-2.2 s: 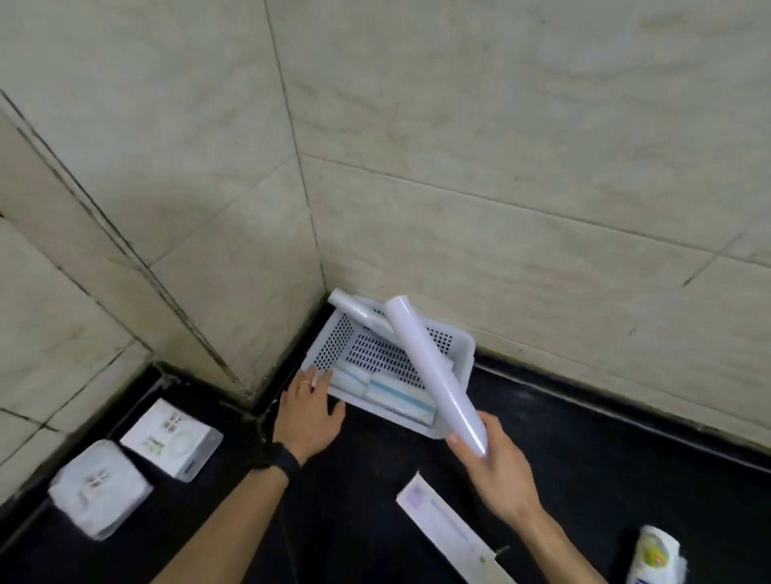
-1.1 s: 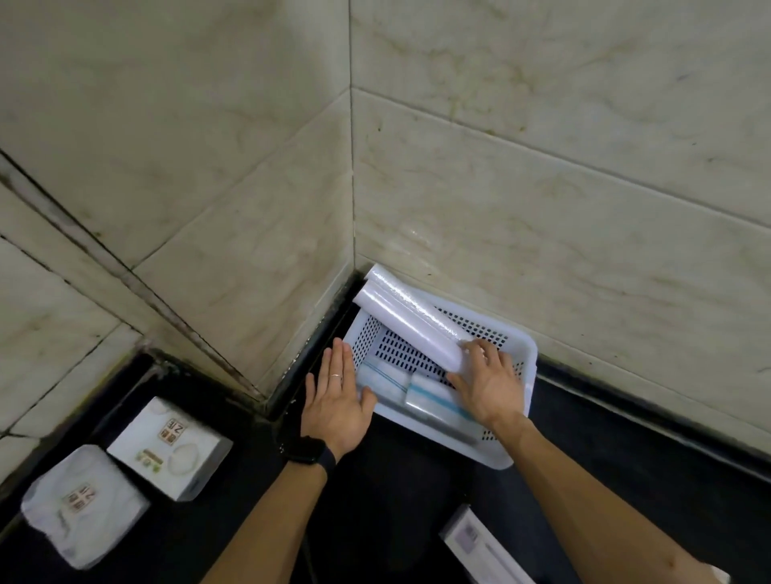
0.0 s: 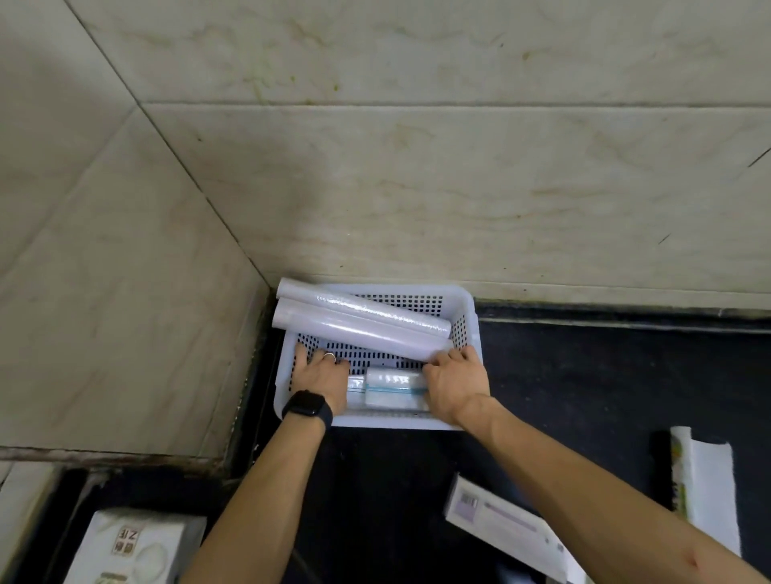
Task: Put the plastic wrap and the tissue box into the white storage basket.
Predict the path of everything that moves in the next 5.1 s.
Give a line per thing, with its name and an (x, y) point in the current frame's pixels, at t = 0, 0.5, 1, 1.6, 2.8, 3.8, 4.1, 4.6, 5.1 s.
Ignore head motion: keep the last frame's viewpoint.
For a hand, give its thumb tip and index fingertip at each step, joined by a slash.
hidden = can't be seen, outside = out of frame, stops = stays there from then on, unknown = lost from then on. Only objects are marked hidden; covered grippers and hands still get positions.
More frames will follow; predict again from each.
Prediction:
thick white plastic wrap roll: (361, 332) (361, 332) (361, 332) (361, 332) (361, 332) (378, 278) (395, 265) (347, 304) (371, 304)
thin shiny plastic wrap roll: (364, 307) (364, 307) (364, 307) (364, 307) (364, 307) (364, 307) (366, 317) (349, 340) (364, 331)
bundle of clear zip bags: (355, 388) (352, 392) (284, 363) (357, 383) (352, 389) stops
bundle of clear zip bags: (398, 389) (398, 392) (361, 393) (367, 404) hidden hidden hidden hidden hidden
left hand: (333, 388)/(342, 366) (325, 383)/(336, 376) (242, 369)/(246, 368) (319, 372)/(322, 378) (301, 384)/(291, 358) (312, 332)/(280, 307) (292, 292)/(294, 306) (282, 324)/(273, 337) (287, 300)/(282, 306)
right hand: (429, 385)/(431, 372) (426, 391)/(429, 372) (390, 387)/(387, 368) (435, 394)/(433, 371) (419, 367)/(428, 317) (410, 332)/(415, 289) (427, 319)/(434, 273) (395, 328)/(383, 297) (435, 351)/(472, 296)

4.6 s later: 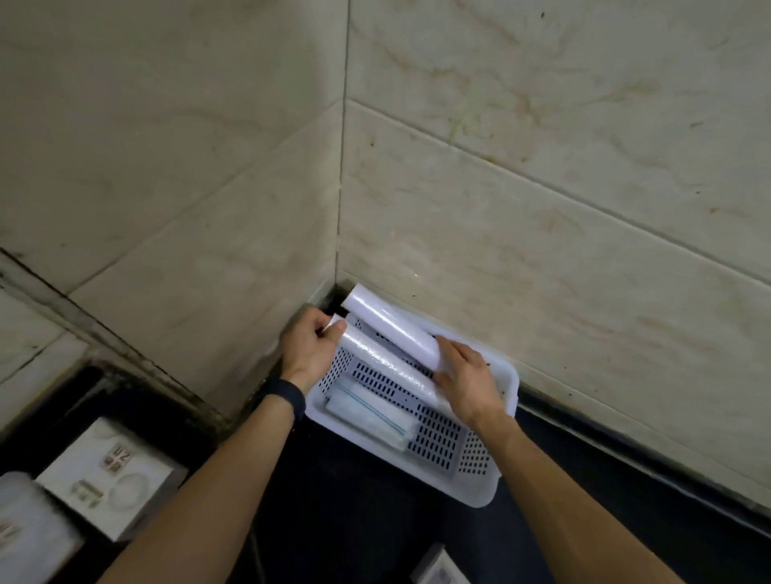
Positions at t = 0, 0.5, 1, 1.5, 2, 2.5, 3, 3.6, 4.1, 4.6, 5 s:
thick white plastic wrap roll: (401, 331) (422, 344) stops
thin shiny plastic wrap roll: (389, 365) (404, 362) stops
soft crumpled white tissue pack: (29, 532) (29, 532) (29, 532) (29, 532) (29, 532) (29, 532) (13, 537) outside (84, 412) (75, 413) (68, 417)
rectangular white tissue pack: (111, 478) (111, 478) (111, 478) (111, 478) (111, 478) (111, 478) (102, 476) (90, 414) (112, 426) (135, 438) (135, 438)
left hand: (341, 324)/(329, 333) (356, 305)/(348, 308) (360, 309)/(353, 301) (387, 477)/(360, 409) outside outside outside/(31, 565) outside (105, 472)/(105, 424) (116, 458)/(100, 421) (110, 459)/(92, 419)
right hand: (438, 374)/(438, 340) (465, 413)/(521, 378) (472, 420)/(521, 380) (481, 474)/(475, 440) outside outside/(101, 511) (117, 538)/(122, 471) (98, 464)/(105, 403) (243, 567)/(275, 495) (252, 576)/(280, 501) (255, 570)/(281, 500)

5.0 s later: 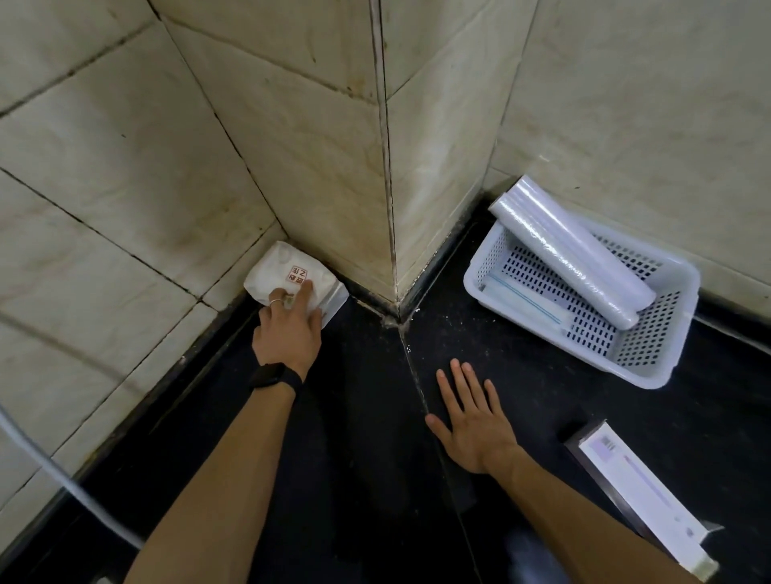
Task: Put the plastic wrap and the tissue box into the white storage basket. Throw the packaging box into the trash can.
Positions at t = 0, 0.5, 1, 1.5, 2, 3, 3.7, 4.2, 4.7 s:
white and lilac packaging box: (641, 492) (641, 492) (641, 492) (643, 502) (743, 522) hidden hidden hidden outside
left hand: (319, 315)/(304, 285) (413, 405)/(407, 357) outside/(687, 530) (639, 517)/(703, 479) (766, 563)/outside unknown
right hand: (430, 412)/(444, 368) (495, 441)/(488, 399) outside outside outside unknown

